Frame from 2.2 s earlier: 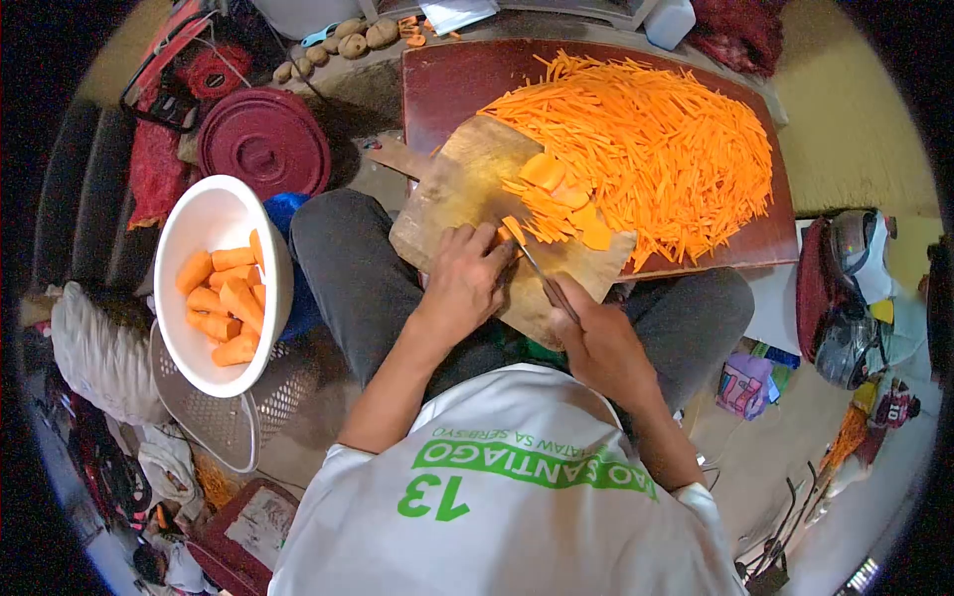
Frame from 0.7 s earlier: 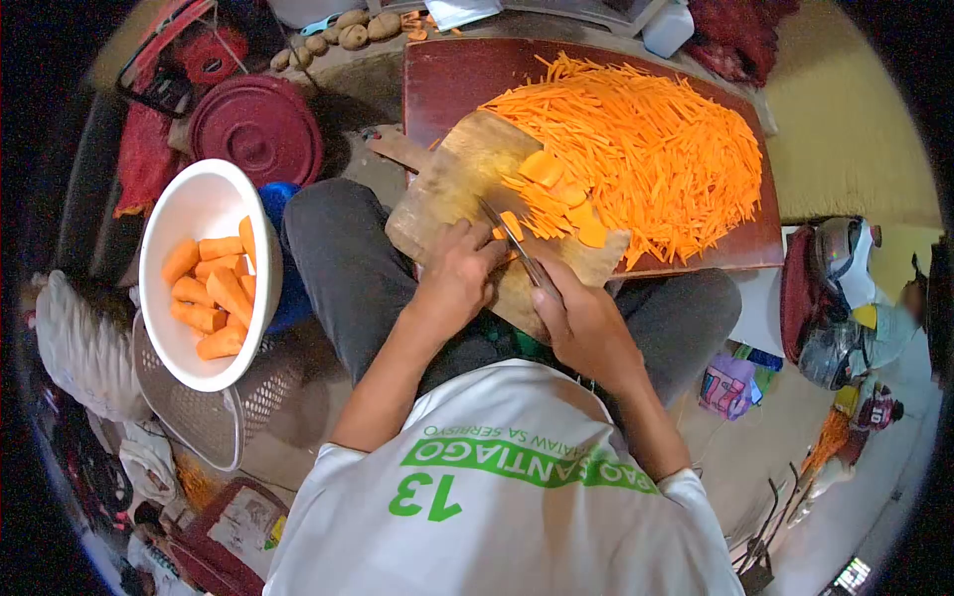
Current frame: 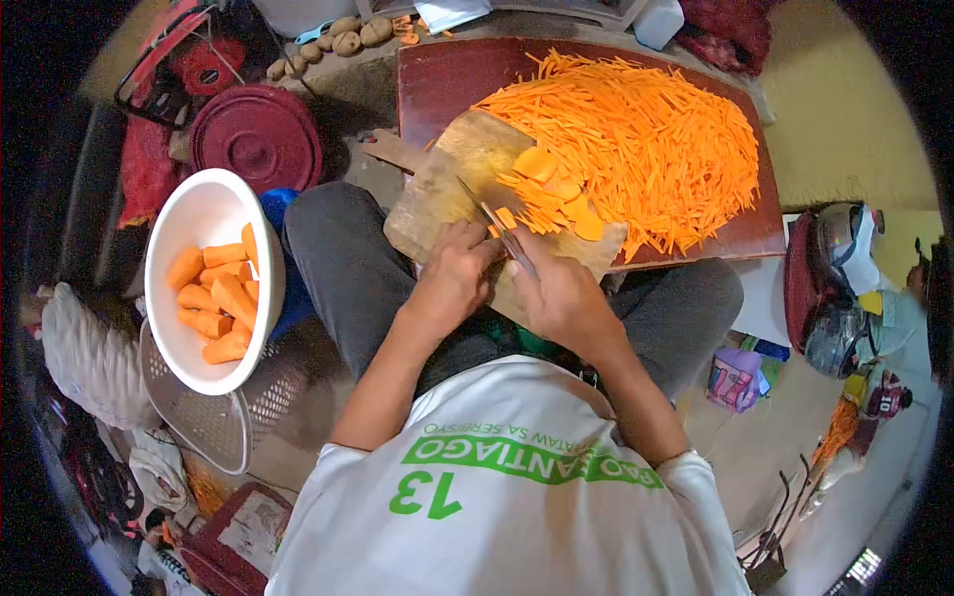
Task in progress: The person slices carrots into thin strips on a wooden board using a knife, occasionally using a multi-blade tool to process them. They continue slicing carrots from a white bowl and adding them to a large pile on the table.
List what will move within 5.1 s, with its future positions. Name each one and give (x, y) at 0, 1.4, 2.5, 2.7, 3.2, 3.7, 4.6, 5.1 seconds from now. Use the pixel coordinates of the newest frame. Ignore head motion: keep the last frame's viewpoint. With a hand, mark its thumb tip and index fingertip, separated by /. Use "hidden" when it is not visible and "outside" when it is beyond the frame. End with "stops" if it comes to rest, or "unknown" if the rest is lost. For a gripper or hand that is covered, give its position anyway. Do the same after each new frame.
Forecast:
kitchen knife: (498, 226) (509, 254) (498, 241) (502, 245) (498, 238) (538, 247) (543, 285) (561, 279)
small carrot piece: (493, 232) hidden hidden hidden hidden (501, 250) (530, 248) hidden
left hand: (483, 272)/(499, 247) (486, 270)/(493, 254) (488, 268)/(490, 258) (488, 267)/(490, 256) (485, 270)/(489, 256) (485, 265)/(488, 255) (471, 218)/(467, 206) (550, 179)/(542, 150)
right hand: (521, 275)/(517, 243) (528, 295)/(524, 265) (524, 280)/(518, 259) (527, 288)/(519, 267) (521, 280)/(515, 254) (564, 301)/(559, 276) (565, 321)/(555, 292) (584, 326)/(580, 287)

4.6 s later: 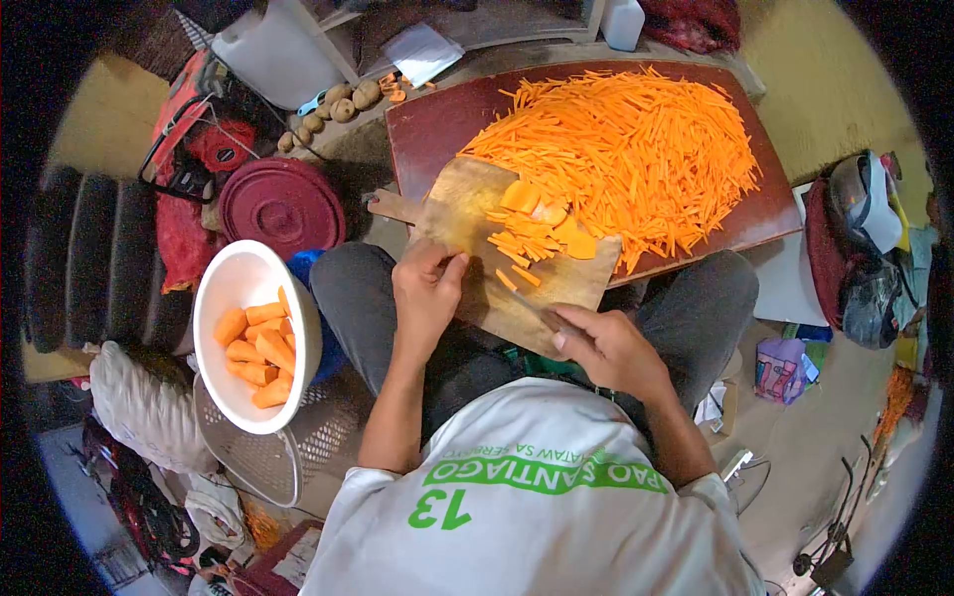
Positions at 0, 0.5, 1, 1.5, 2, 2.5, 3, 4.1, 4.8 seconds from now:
kitchen knife: (534, 310) (550, 302) (552, 294) (543, 289) (539, 292) (515, 286) (503, 278) (487, 274) (485, 279)
flat carrot slice: (517, 195) (521, 197) (469, 244) (487, 268) (498, 266) (499, 271) (497, 265) (489, 268) (487, 275)
left hand: (463, 259)/(458, 248) (533, 208)/(521, 183) (483, 255)/(463, 228) (491, 281)/(482, 257) (500, 295)/(497, 271) (494, 303)/(498, 266) (494, 298)/(497, 266) (488, 313)/(496, 281) (484, 312)/(492, 280)
right hand: (556, 340)/(548, 314) (578, 342)/(571, 306) (583, 341)/(572, 314) (571, 321)/(561, 297) (566, 327)/(560, 297) (538, 323)/(535, 295) (528, 316)/(525, 283) (513, 319)/(512, 289) (512, 322)/(509, 292)

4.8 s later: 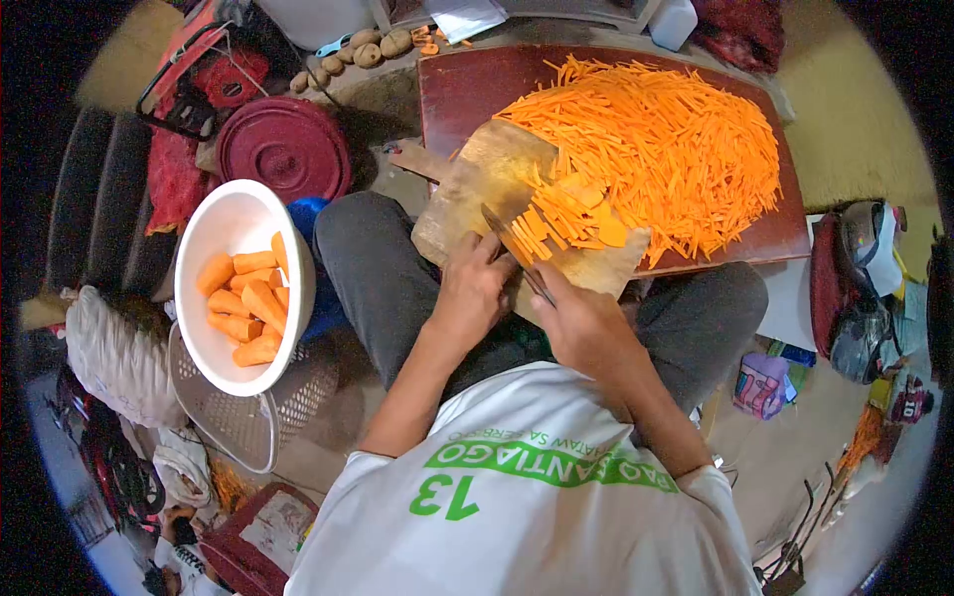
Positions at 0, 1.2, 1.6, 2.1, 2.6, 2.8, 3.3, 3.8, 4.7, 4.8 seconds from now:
kitchen knife: (517, 252) (513, 252) (510, 253) (508, 248) (515, 260) (500, 245) (504, 253) (508, 258) (571, 242) (568, 257)
flat carrot slice: (511, 247) (511, 244) hidden hidden hidden hidden hidden hidden (529, 236) (528, 239)
left hand: (505, 286)/(520, 254) (503, 279)/(511, 257) (503, 275)/(507, 259) (500, 279)/(505, 261) (500, 278)/(499, 262) (497, 285)/(501, 261) (494, 286)/(496, 266) (497, 286)/(497, 267) (508, 262)/(516, 245) (503, 256)/(510, 239)
right hand: (541, 301)/(541, 270) (540, 294)/(538, 268) (535, 296)/(533, 268) (536, 290)/(531, 263) (541, 306)/(538, 279) (525, 289)/(524, 263) (524, 291)/(520, 263) (530, 297)/(524, 270) (592, 289)/(586, 255) (590, 304)/(583, 273)

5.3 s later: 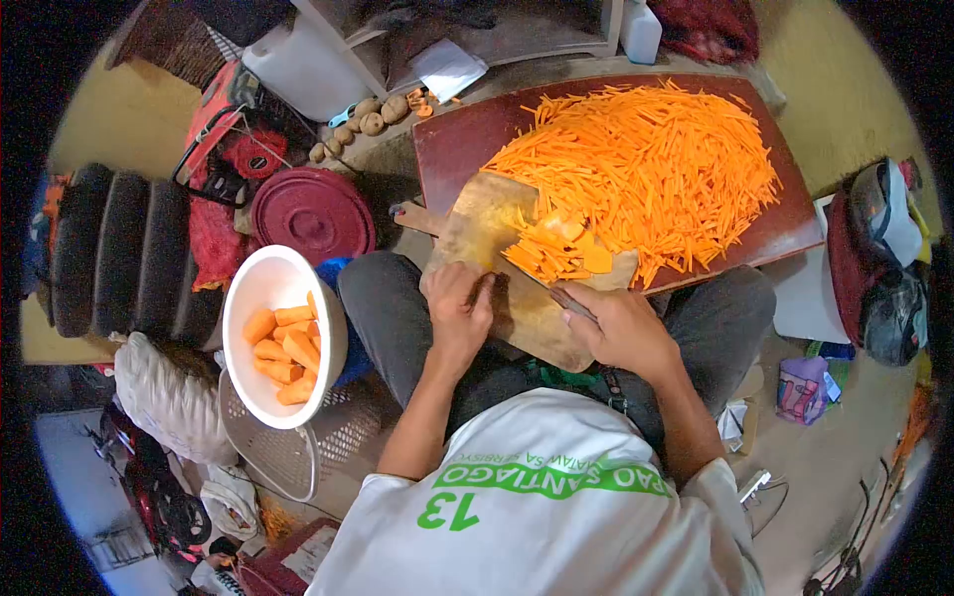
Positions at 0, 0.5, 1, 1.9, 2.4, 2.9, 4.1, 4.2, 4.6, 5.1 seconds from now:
kitchen knife: (543, 288) (558, 283) (553, 291) (542, 292) (544, 287) (552, 259) (548, 290) (550, 287) (566, 280) (540, 283)
flat carrot slice: hidden hidden (565, 214) (544, 209) (499, 216) (505, 283) hidden hidden (507, 282) (514, 283)
left hand: (487, 279)/(485, 271) (565, 225)/(547, 212) (572, 228)/(564, 204) (543, 194)/(540, 187) (479, 201)/(479, 180) (492, 261)/(486, 251) (575, 250)/(580, 199) (557, 231)/(564, 189) (516, 288)/(499, 257) (524, 308)/(521, 288)
right hand: (568, 318)/(564, 293) (577, 310)/(577, 284) (576, 330)/(568, 292) (568, 333)/(562, 298) (571, 332)/(566, 293) (585, 309)/(582, 269) (579, 331)/(559, 300) (581, 328)/(566, 296) (595, 326)/(593, 298) (576, 337)/(572, 305)

